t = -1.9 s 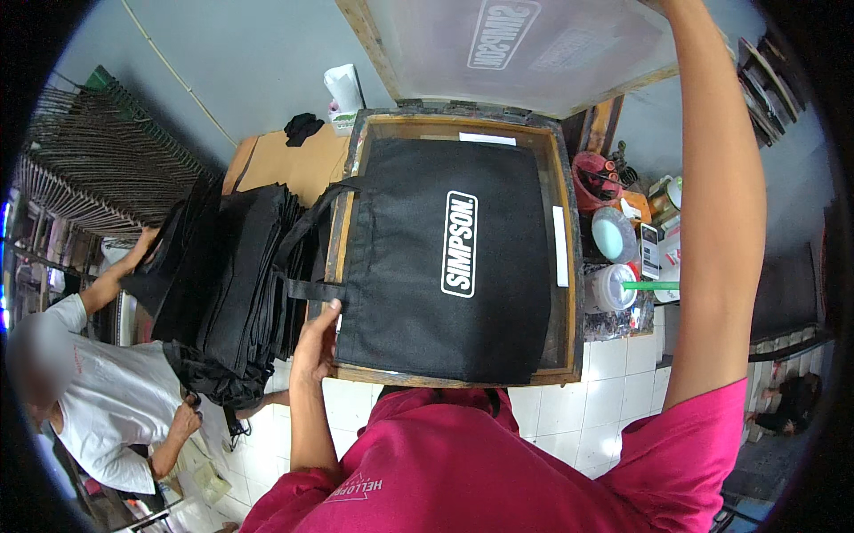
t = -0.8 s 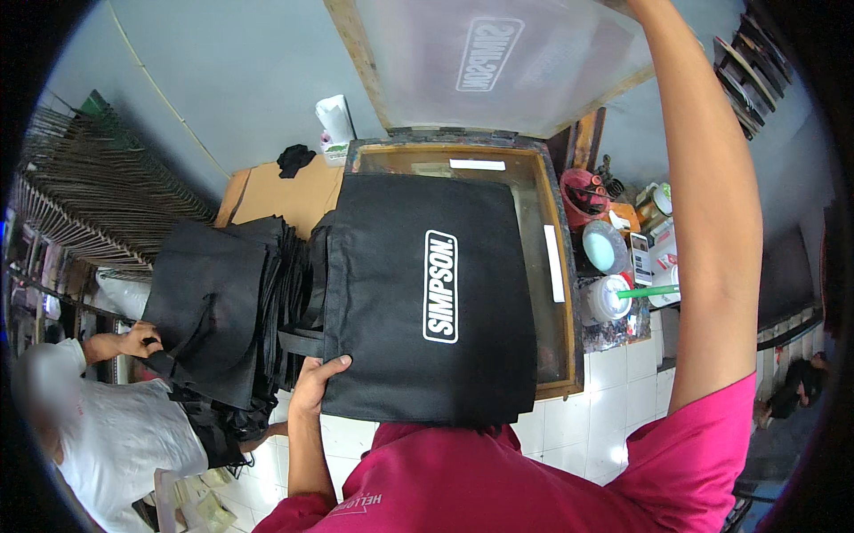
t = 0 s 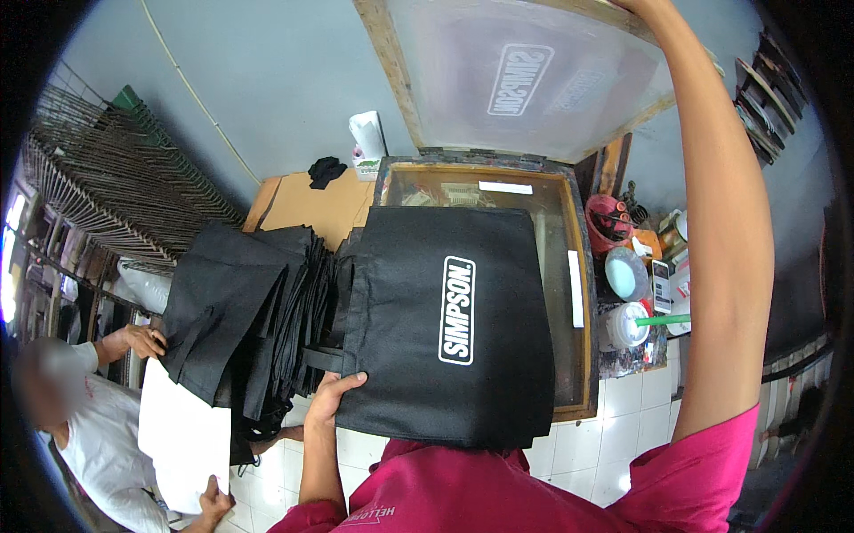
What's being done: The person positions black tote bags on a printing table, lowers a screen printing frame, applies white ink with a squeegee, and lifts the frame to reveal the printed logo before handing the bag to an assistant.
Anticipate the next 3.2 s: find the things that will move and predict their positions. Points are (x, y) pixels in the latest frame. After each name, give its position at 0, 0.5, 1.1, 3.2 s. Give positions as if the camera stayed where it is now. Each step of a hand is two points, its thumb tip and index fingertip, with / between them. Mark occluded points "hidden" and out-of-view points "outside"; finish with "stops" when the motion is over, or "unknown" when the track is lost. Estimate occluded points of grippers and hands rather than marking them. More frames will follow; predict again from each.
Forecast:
red-edged screen printing frame: (527, 73) (532, 76) (540, 88) hidden
black tote bag: (443, 324) (439, 319) (423, 322) (195, 369)
black tote bag: (227, 304) (227, 304) (227, 304) (268, 351)
left hand: (363, 380)/(360, 354) (360, 380)/(363, 361) (358, 388)/(358, 375) (310, 358)/(296, 327)

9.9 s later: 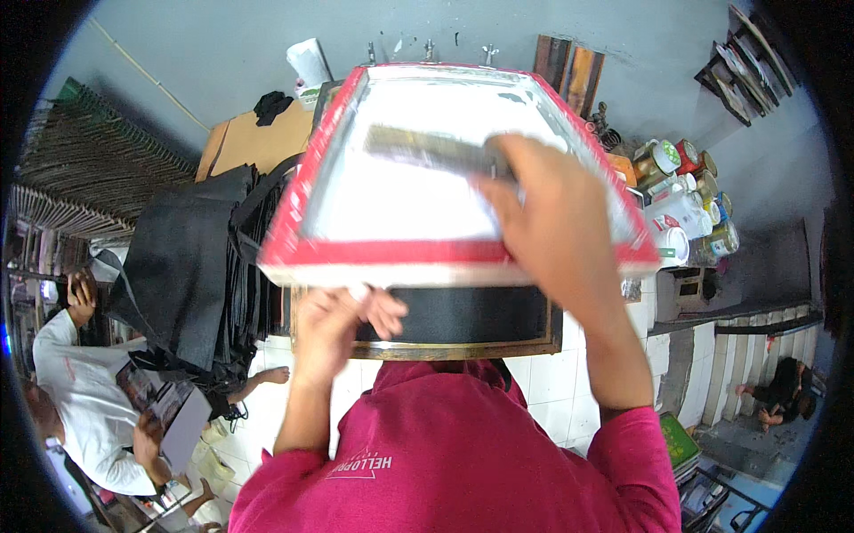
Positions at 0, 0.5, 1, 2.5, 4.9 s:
red-edged screen printing frame: (454, 167) (460, 192) (458, 187) (452, 188) hidden
wooden squeegee: (440, 152) (454, 272) (440, 124) (427, 252) hidden
black tote bag: (447, 313) (447, 313) (447, 313) (447, 313) (201, 278)
left hand: (360, 282)/(385, 293) (402, 332)/(413, 326) (400, 333)/(415, 325) (404, 264)/(397, 243) (125, 319)/(109, 321)
right hand: (482, 188)/(497, 148) (487, 279)/(486, 265) (468, 132)/(468, 121) (454, 262)/(466, 245) unknown

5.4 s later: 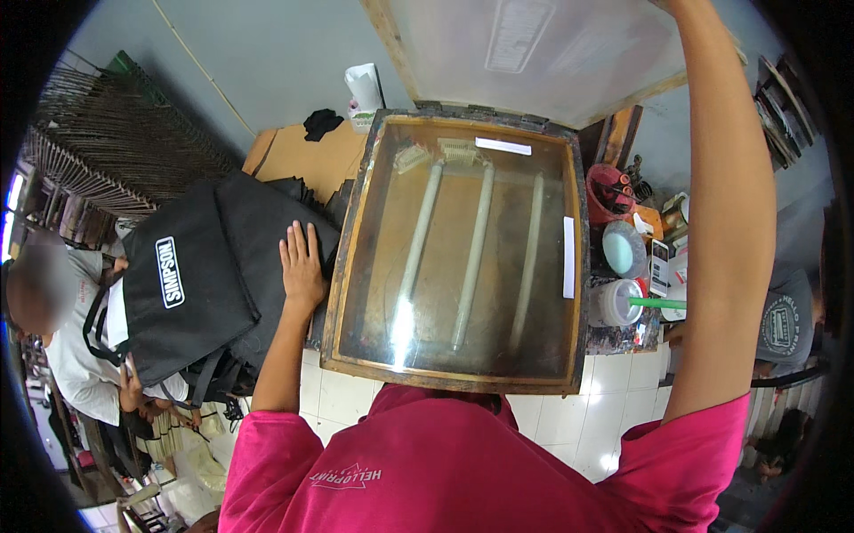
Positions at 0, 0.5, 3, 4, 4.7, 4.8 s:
red-edged screen printing frame: (527, 37) (525, 37) (507, 65) (493, 233) stops
wooden squeegee: hidden hidden hidden (465, 295) (477, 147) (471, 152)
black tote bag: (274, 253) (319, 263) (459, 357) stops
left hand: (318, 266)/(304, 225) (378, 318)/(388, 279) (555, 153)/(527, 126) (434, 360)/(448, 358) (452, 290)/(458, 272) (446, 202)/(440, 172)
right hand: outside outside outside (496, 312)/(492, 302) (489, 161)/(501, 146) (482, 165)/(497, 151)

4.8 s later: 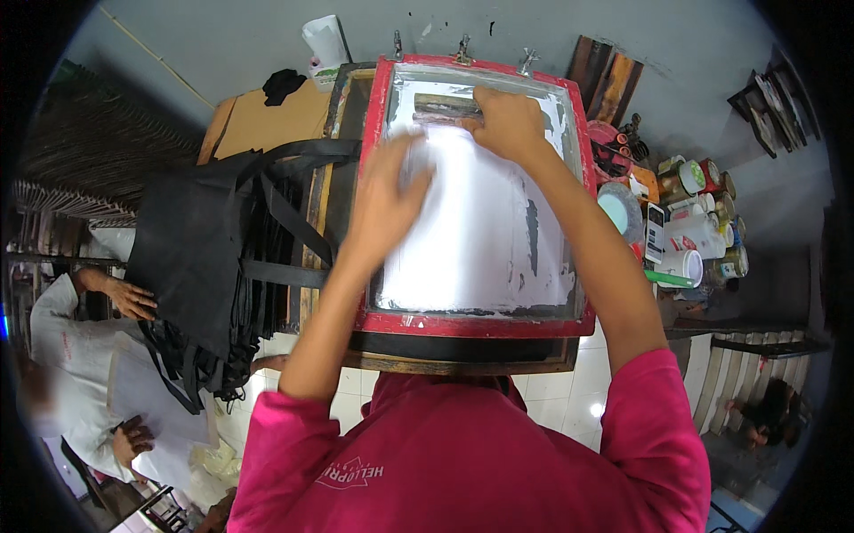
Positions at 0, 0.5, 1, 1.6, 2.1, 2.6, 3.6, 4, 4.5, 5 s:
red-edged screen printing frame: (476, 197) (476, 197) (476, 197) (476, 197) (494, 62) (514, 32) outside outside (541, 7) outside
wooden squeegee: (454, 108) (446, 153) (443, 266) (458, 317) hidden hidden hidden hidden hidden hidden
black tote bag: (460, 348) (460, 348) (460, 348) (460, 348) (460, 348) (456, 231) (418, 265) (410, 278) (476, 276) (420, 298)
left hand: (427, 171)/(418, 136) (427, 167)/(415, 143) (422, 279)/(412, 257) (406, 336)/(348, 283) (317, 273)/(297, 292) (330, 262)/(320, 250) (324, 281)/(326, 232) (295, 297)/(293, 231) (328, 298)/(317, 236) (324, 296)/(314, 229)
right hand: (467, 123)/(483, 107) (470, 171)/(488, 155) (466, 279)/(484, 263) (489, 326)/(485, 310) (607, 58)/(634, 23) unknown

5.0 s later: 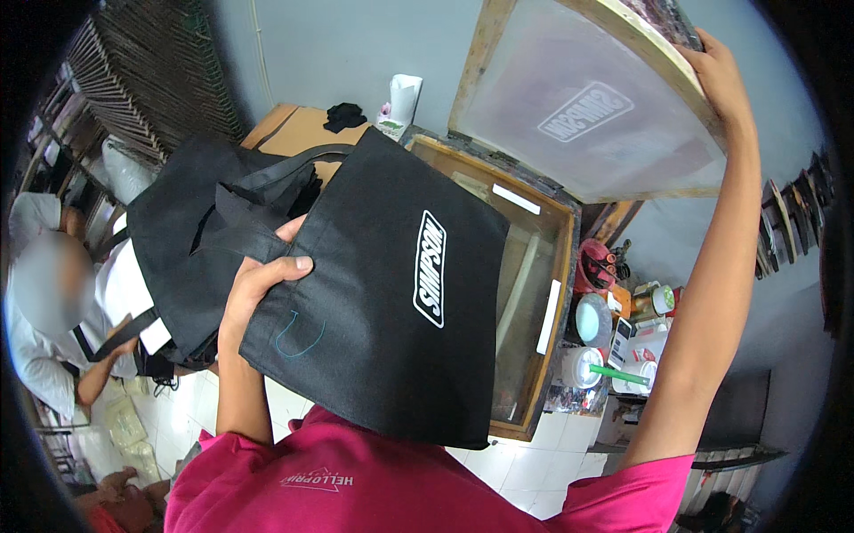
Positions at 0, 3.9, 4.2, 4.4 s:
red-edged screen printing frame: (587, 107) hidden hidden (506, 263)
wooden squeegee: (663, 20) hidden hidden (527, 255)
black tote bag: (194, 240) (455, 301) (517, 313) (517, 313)
left hand: (308, 262)/(323, 217) (545, 268)/(525, 207) (569, 217)/(559, 191) (425, 332)/(445, 327)

